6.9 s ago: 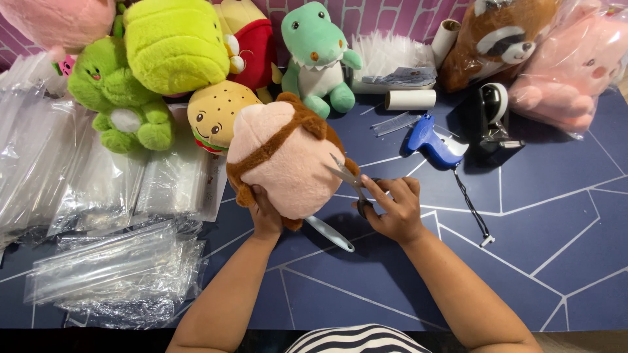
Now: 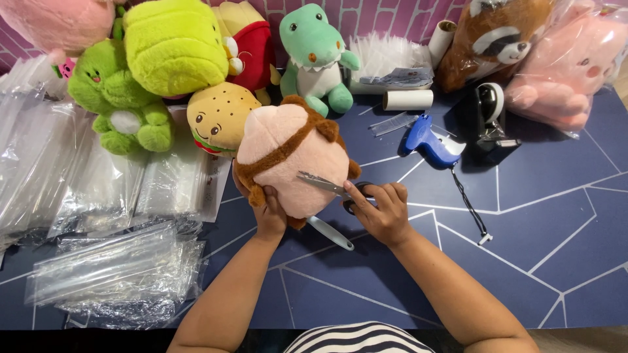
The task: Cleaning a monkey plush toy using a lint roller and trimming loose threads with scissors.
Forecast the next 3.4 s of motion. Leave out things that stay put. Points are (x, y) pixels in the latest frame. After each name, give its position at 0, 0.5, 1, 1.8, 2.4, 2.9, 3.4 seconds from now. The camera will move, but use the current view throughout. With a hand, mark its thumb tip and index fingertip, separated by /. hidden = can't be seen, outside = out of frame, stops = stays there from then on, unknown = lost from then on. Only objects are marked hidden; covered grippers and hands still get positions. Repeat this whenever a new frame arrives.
black-handled scissors: (343, 191) (373, 164) (373, 179) (366, 174) stops
left hand: (262, 178)/(268, 164) (254, 180)/(263, 165) (259, 176)/(263, 161) (252, 177)/(237, 157) (247, 182)/(235, 163) (248, 181)/(238, 164) (248, 182)/(241, 166)
right hand: (351, 196)/(345, 183) (375, 180)/(383, 163) (386, 189)/(385, 182) (267, 228)/(262, 185) (299, 234)/(296, 185) (345, 194)/(356, 144) (374, 142)/(379, 120)

